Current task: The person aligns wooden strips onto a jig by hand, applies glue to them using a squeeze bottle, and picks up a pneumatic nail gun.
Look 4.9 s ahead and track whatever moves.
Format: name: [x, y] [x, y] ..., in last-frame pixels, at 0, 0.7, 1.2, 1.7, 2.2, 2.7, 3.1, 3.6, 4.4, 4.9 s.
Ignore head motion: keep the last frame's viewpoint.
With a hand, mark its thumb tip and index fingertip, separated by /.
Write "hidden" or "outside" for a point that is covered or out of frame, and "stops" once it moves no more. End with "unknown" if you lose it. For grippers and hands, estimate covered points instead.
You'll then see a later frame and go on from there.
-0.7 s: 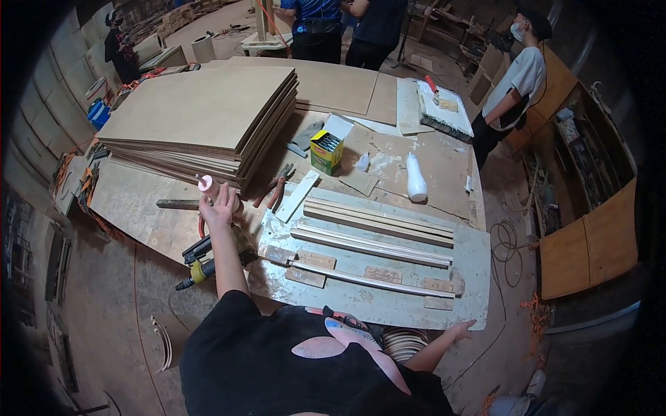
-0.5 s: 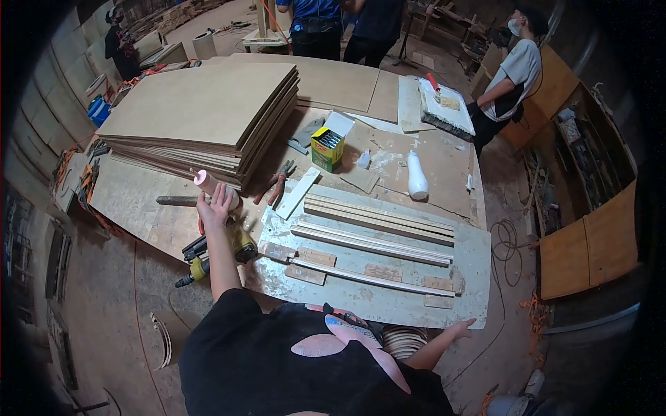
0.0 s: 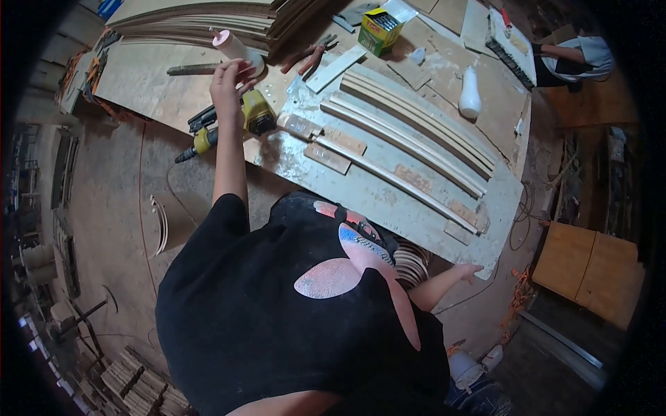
yellow and black pneumatic nail gun: [233, 121] [231, 125] [231, 122] [213, 140] [201, 148] [195, 152] [193, 152] [193, 154] [190, 161] [189, 167]
left hand: [233, 65]/[241, 61] [248, 115]/[234, 106] [225, 98]/[229, 123] [191, 108]/[213, 121] [185, 121]/[208, 139] [174, 128]/[199, 136] [172, 123]/[196, 132] [170, 126]/[188, 134] [162, 138]/[192, 146] [161, 146]/[192, 154]

